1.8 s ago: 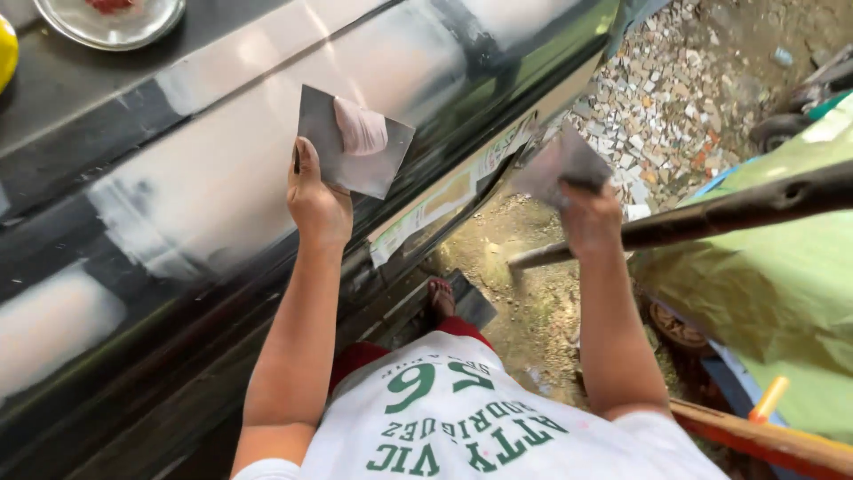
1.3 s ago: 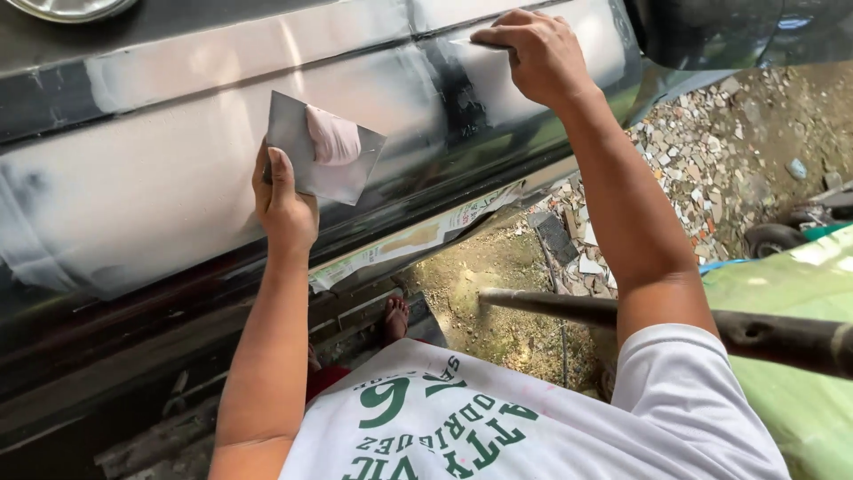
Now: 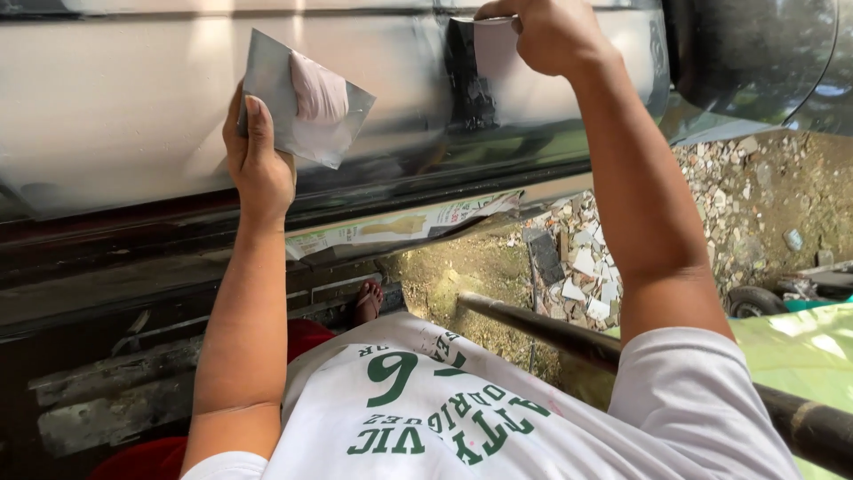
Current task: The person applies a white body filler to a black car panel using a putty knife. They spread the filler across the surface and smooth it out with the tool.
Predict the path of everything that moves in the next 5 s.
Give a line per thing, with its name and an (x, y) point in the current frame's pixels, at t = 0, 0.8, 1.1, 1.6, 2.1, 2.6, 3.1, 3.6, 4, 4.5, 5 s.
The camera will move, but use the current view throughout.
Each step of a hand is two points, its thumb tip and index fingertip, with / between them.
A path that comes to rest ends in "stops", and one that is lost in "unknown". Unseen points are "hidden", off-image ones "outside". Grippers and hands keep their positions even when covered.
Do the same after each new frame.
putty knife with black grip: (485, 20) (535, 40) (530, 36) (547, 93) (517, 29) (527, 139) (567, 50) (577, 46) (557, 36) (569, 130) (596, 73)
right hand: (531, 25)/(485, 19) (569, 45)/(534, 33) (562, 42)/(528, 26) (576, 99)/(546, 81) (548, 30)/(513, 18) (558, 144)/(525, 133) (621, 66)/(566, 40) (607, 54)/(575, 33) (585, 42)/(551, 25) (577, 138)/(568, 119) (630, 92)/(607, 64)

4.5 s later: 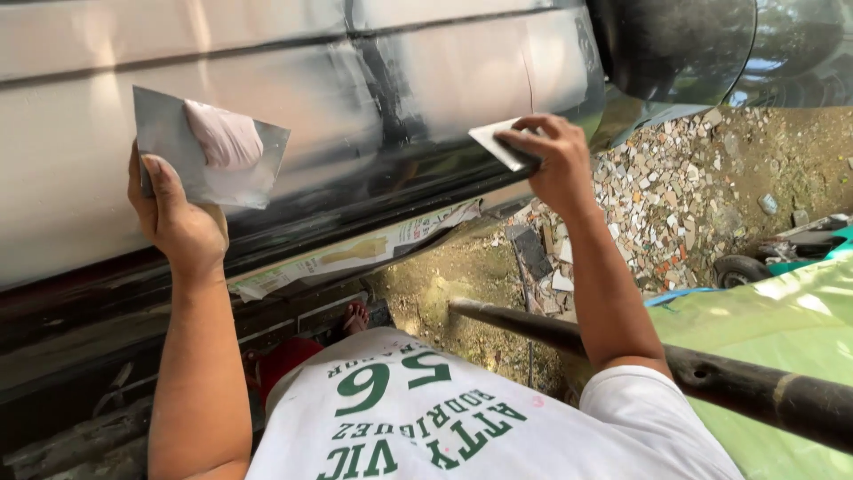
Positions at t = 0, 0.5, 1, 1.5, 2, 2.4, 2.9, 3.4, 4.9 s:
putty knife with black grip: (507, 144) (527, 84) (529, 59) (512, 88) (519, 151) (512, 153) (529, 58) (555, 32) (560, 130)
right hand: (517, 150)/(503, 134) (563, 100)/(535, 75) (557, 62)/(528, 46) (550, 89)/(516, 74) (535, 161)/(515, 140) (533, 178)/(507, 142) (552, 54)/(526, 46) (596, 39)/(550, 25) (564, 133)/(558, 121)

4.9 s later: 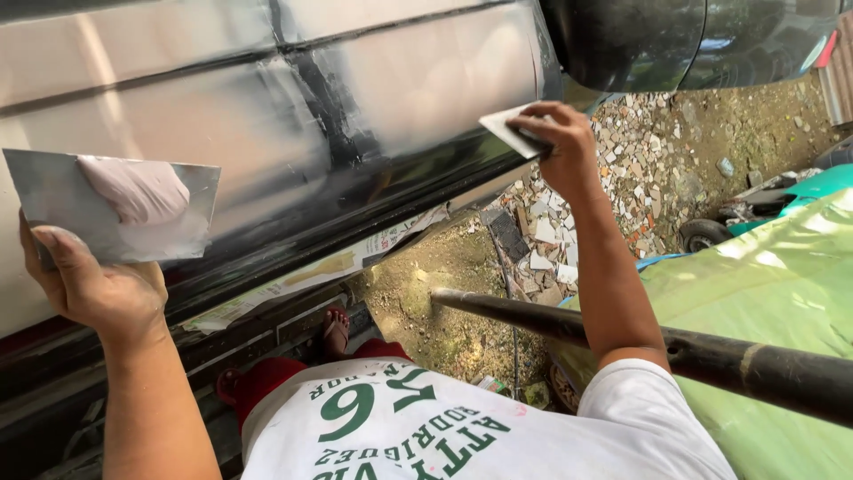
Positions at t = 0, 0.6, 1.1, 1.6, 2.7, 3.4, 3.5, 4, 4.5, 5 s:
wide metal scraper with pink filler blob: (115, 207) (112, 206) (113, 214) (426, 306) (186, 363) (293, 274) (278, 294) (309, 355) (187, 330) (92, 246)
putty knife with black grip: (517, 129) (511, 9) (524, 127) (502, 319) (535, 62) (379, 276) (384, 267) (343, 400) (351, 272) (272, 295)
left hand: (50, 238)/(27, 215) (46, 244)/(26, 215) (39, 240)/(20, 199) (380, 260)/(414, 276) (101, 380)/(138, 319) (243, 306)/(263, 269) (248, 344)/(267, 281) (262, 361)/(266, 303) (135, 365)/(124, 305) (86, 301)/(63, 255)
right hand: (522, 132)/(514, 120) (550, 16)/(510, 14) (535, 133)/(524, 120) (527, 343)/(532, 334) (578, 70)/(541, 47) (396, 291)/(384, 289) (398, 275)/(384, 268) (341, 414)/(295, 391) (357, 294)/(334, 274) (319, 254)/(258, 271)

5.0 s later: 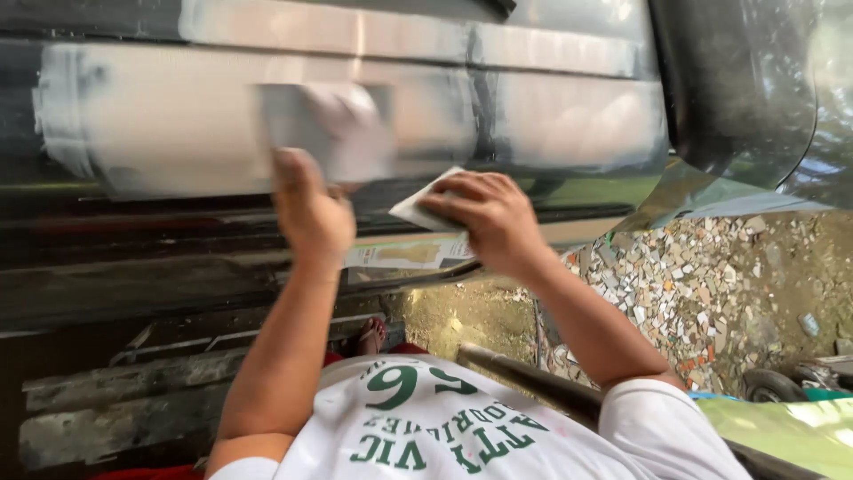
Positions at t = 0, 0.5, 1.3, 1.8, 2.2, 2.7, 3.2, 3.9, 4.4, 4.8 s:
wide metal scraper with pink filler blob: (327, 132) (283, 127) stops
putty knife with black grip: (429, 203) (492, 27) (486, 26) (499, 65) (521, 37) (518, 27) (518, 68) (559, 66) (540, 45) (587, 45)
left hand: (306, 167)/(308, 132) (247, 149)/(232, 112) (249, 142)/(234, 102) stops
right hand: (473, 184)/(431, 178) (535, 39)/(494, 26) (526, 34)/(485, 19) (543, 68)/(491, 57) (559, 51)/(515, 31) (561, 43)/(519, 24) (562, 72)/(513, 58) (590, 68)/(551, 56) (581, 52)/(538, 35) (606, 53)/(571, 40)

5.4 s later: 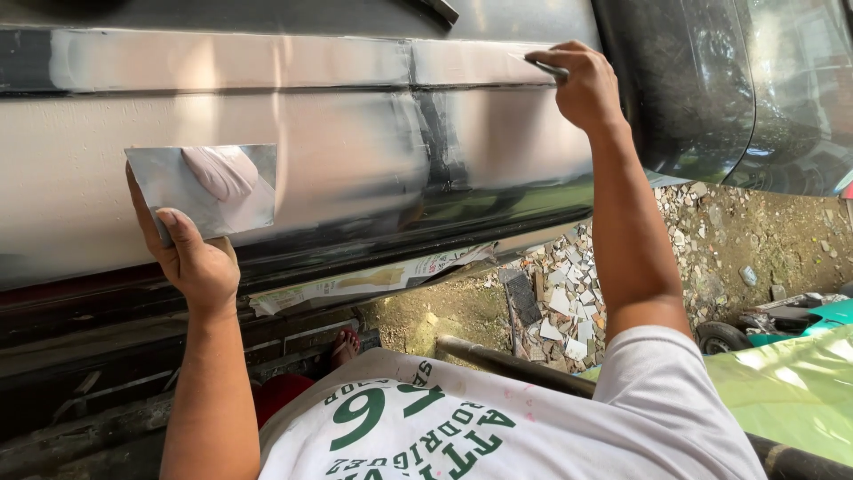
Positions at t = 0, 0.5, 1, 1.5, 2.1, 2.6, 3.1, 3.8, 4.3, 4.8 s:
wide metal scraper with pink filler blob: (205, 191) (204, 191) (206, 190) (207, 194) (202, 185) (206, 190) (202, 189) (279, 223) (433, 224) (223, 292)
putty knife with black grip: (541, 64) (516, 57) (563, 51) (562, 72) (546, 76) (573, 57) (585, 49) (625, 112) (598, 128) (582, 47)
left hand: (159, 217)/(135, 171) (161, 218)/(134, 174) (163, 218)/(136, 173) (163, 222)/(136, 178) (160, 217)/(132, 175) (161, 221)/(133, 180) (160, 220)/(131, 181) (229, 243)/(241, 196) (392, 233)/(387, 195) (158, 301)/(191, 257)
right hand: (570, 77)/(530, 55) (555, 63)/(511, 48) (584, 58)/(547, 44) (590, 81)/(550, 61) (588, 84)/(539, 67) (613, 77)/(566, 53) (615, 61)/(567, 44) (617, 125)/(605, 106) (580, 148)/(561, 126) (604, 61)/(575, 47)

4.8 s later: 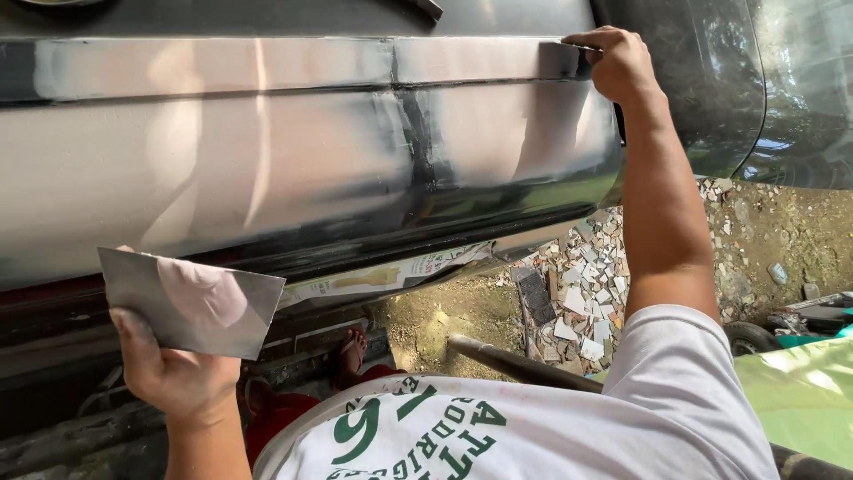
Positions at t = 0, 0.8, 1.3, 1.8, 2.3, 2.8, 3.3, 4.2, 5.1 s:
wide metal scraper with pink filler blob: (189, 303) (103, 335) outside outside outside outside outside outside outside
putty knife with black grip: (573, 45) (273, 304) outside (21, 66) (33, 95) (10, 51) (21, 108) (78, 47) (150, 60)
left hand: (120, 313)/(158, 269) (35, 352)/(50, 299) outside outside outside outside outside outside outside
right hand: (597, 58)/(566, 45) (293, 317)/(277, 315) outside (53, 67)/(8, 50) (91, 96)/(24, 80) (68, 67)/(12, 42) (74, 115)/(12, 100) (115, 58)/(70, 47) (193, 80)/(136, 52)

